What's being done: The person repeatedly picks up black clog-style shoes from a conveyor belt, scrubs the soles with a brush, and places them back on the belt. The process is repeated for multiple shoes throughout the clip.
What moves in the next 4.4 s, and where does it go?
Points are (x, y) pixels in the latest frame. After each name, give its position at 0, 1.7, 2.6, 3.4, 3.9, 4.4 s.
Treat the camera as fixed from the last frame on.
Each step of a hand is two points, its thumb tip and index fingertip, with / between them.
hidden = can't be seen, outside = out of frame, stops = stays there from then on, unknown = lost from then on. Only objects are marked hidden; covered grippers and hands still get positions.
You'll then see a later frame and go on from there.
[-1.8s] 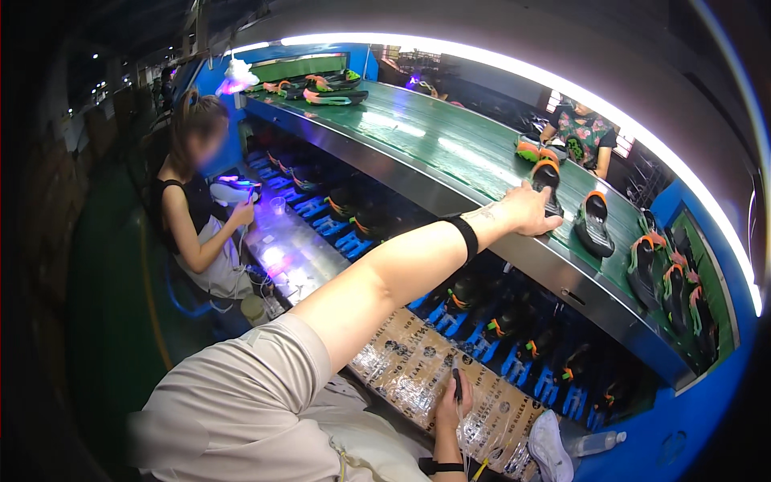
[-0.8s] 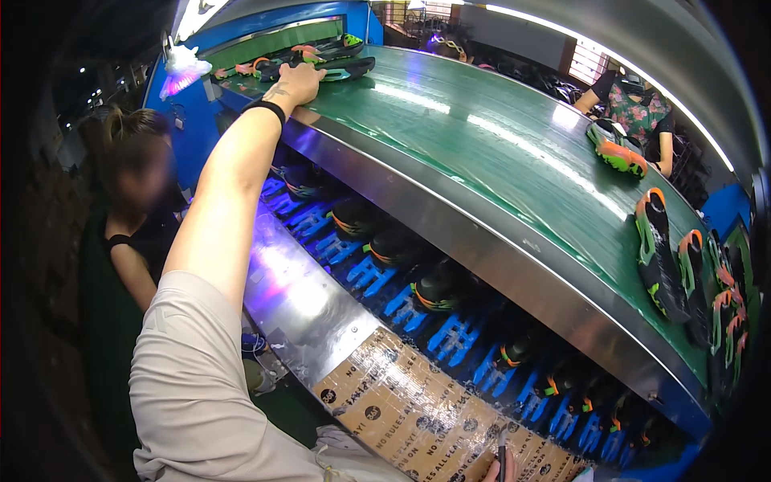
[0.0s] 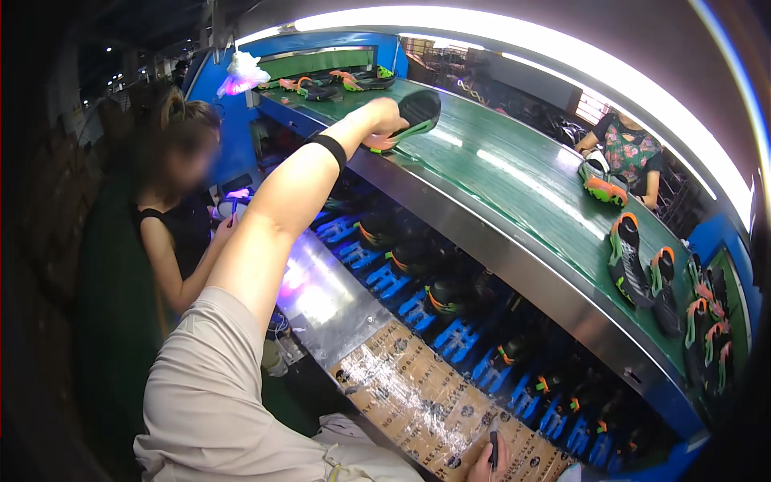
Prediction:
brush with feed tube: (494, 446) (464, 409) (448, 412) (429, 427) (448, 436) (441, 444)
black shoe sole with orange heel: (407, 120) (430, 422) (434, 420) (430, 372) (453, 391) (477, 401)
left hand: (399, 130)/(381, 124) (417, 379)/(457, 397) (414, 370)/(456, 386) (391, 314)/(450, 345) (407, 302)/(480, 345) (519, 362)/(496, 388)
right hand: (490, 440)/(497, 430) (453, 401)/(459, 392) (442, 417)/(447, 402) (416, 435)/(420, 420) (431, 444)/(435, 423) (437, 445)/(431, 426)

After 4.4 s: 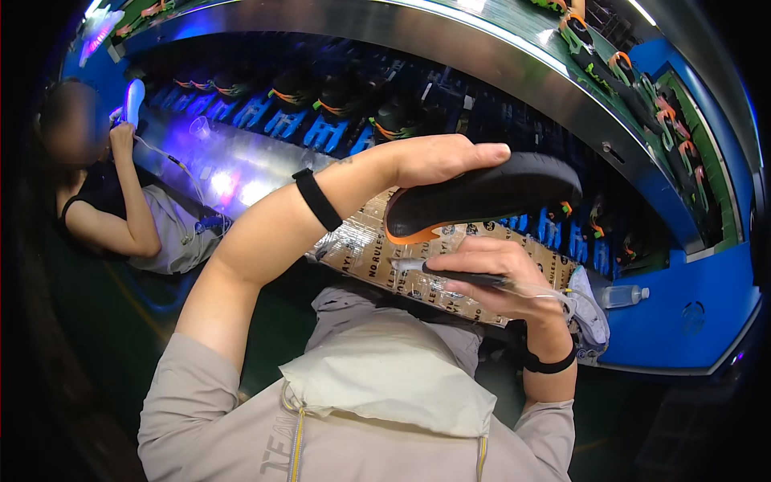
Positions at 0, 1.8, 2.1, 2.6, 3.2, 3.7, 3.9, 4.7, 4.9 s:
brush with feed tube: (455, 274) (443, 283) (445, 224) (460, 225) (428, 248) (438, 272) (431, 308) (449, 300) (450, 300)
black shoe sole with orange heel: (484, 195) (413, 228) (414, 236) (410, 227) (396, 197) (380, 170) (393, 164) (477, 223) (466, 228)
left hand: (509, 148)/(486, 193) (393, 222)/(434, 228) (391, 226)/(434, 227) (385, 216)/(432, 216) (362, 193)/(427, 196) (347, 166)/(430, 176) (362, 157)/(439, 169) (473, 187)/(477, 204) (471, 193)/(469, 213)
right hand: (451, 277)/(436, 255) (430, 278)/(428, 268) (440, 222)/(445, 201) (439, 236)/(441, 215) (423, 263)/(423, 242) (422, 298)/(418, 273) (427, 310)/(418, 288) (446, 300)/(436, 278) (448, 300)/(436, 278)

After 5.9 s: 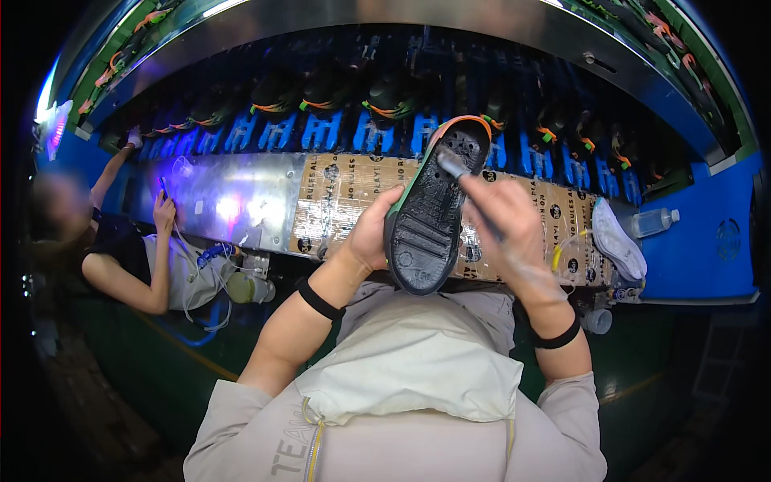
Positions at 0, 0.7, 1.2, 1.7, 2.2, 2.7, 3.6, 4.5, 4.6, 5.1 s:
brush with feed tube: (472, 193) (467, 239) (508, 213) (505, 211) (509, 219) (504, 215) (506, 222) (526, 211) (525, 209) (512, 204)
black shoe sole with orange heel: (435, 205) (403, 187) (462, 168) outside outside outside outside stops
black shoe sole with orange heel: hidden hidden (118, 53) (118, 53) (118, 53) (118, 53) (128, 47) (265, 81) (325, 163) (413, 250)
left hand: (401, 184)/(446, 192) (368, 182)/(416, 178) (385, 131)/(460, 144) outside (181, 18)/(169, 15) outside (153, 41)/(137, 47) (190, 121)/(192, 96) (249, 142)/(260, 118) (366, 200)/(425, 200)
right hand: (463, 219)/(463, 188) (462, 252)/(451, 229) (502, 212)/(504, 196) (501, 213)/(502, 196) (501, 219)/(506, 203) (499, 216)/(501, 199) (500, 223)/(504, 208) (517, 208)/(516, 199) (518, 207)/(516, 198) (507, 204)/(505, 187)

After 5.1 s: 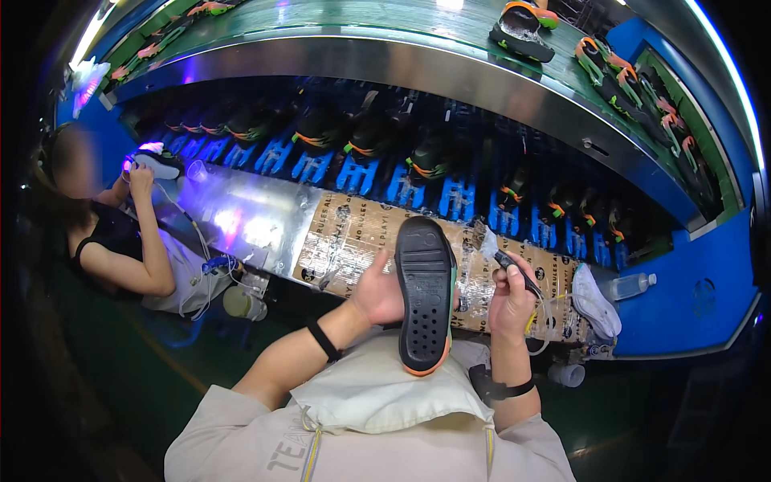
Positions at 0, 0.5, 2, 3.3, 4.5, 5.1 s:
brush with feed tube: (512, 268) (464, 245) (423, 278) (415, 283) (463, 267) (444, 231)
black shoe sole with orange heel: (425, 295) (413, 263) (404, 257) (408, 198) (382, 256) (419, 250)
left hand: (388, 245)/(439, 253) (375, 233)/(424, 242) (370, 223)/(418, 226) (368, 157)/(419, 163) (338, 241)/(388, 261) (385, 246)/(428, 249)
right hand: (509, 267)/(508, 253) (455, 245)/(453, 234) (424, 279)/(419, 261) (413, 287)/(404, 266) (452, 266)/(450, 256) (435, 233)/(442, 220)

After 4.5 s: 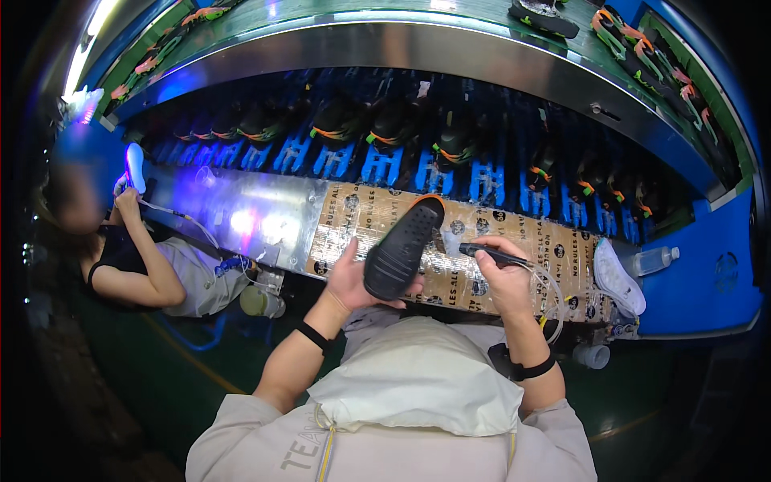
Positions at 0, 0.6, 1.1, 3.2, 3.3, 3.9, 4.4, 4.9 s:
brush with feed tube: (488, 253) (466, 217) (466, 209) (447, 290) (445, 299) (455, 302) (480, 242) (446, 294)
black shoe sole with orange heel: (404, 247) (437, 238) (431, 237) (392, 161) (398, 162) (475, 200) (450, 210) (422, 222)
left hand: (356, 235)/(410, 250) (405, 235)/(450, 236) (401, 228)/(447, 224) (347, 172)/(433, 180) (352, 168)/(435, 178) (431, 174)/(453, 187) (413, 183)/(449, 203) (388, 205)/(437, 217)
right hand: (476, 253)/(474, 243) (457, 220)/(463, 206) (454, 218)/(460, 198) (438, 307)/(425, 285) (438, 311)/(424, 290) (457, 306)/(444, 290) (474, 256)/(468, 237) (441, 299)/(429, 279)

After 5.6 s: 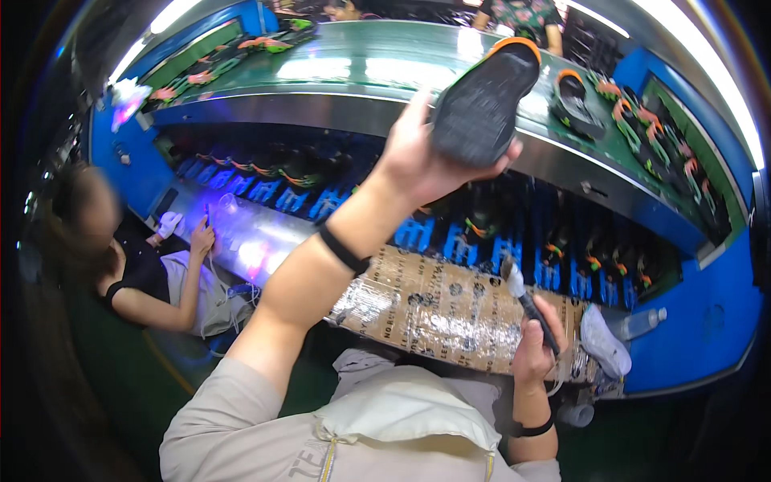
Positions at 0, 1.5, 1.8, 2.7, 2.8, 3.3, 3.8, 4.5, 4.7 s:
brush with feed tube: (530, 307) (450, 309) (448, 306) (474, 298) (468, 296) (460, 288) (447, 288) (437, 292) (429, 304)
black shoe sole with orange heel: (484, 104) (499, 86) (499, 86) (499, 86) (499, 86) (499, 86) (499, 86) hidden hidden
black shoe sole with orange heel: hidden (216, 66) (204, 82) (412, 301) (419, 305) (422, 310) (425, 310) (413, 304) (412, 302)
left hand: (428, 85)/(504, 104) (208, 75)/(206, 72) (198, 75)/(183, 74) (378, 273)/(429, 277) (381, 276)/(429, 279) (391, 279)/(436, 284) (395, 280)/(435, 283) (381, 274)/(426, 275) (382, 269)/(427, 271)
right hand: (528, 322)/(533, 300) (446, 319)/(452, 302) (442, 309)/(447, 292) (464, 297)/(462, 286) (459, 296)/(457, 284) (447, 288)/(445, 277) (434, 284)/(434, 272) (432, 296)/(428, 277) (424, 311)/(417, 295)

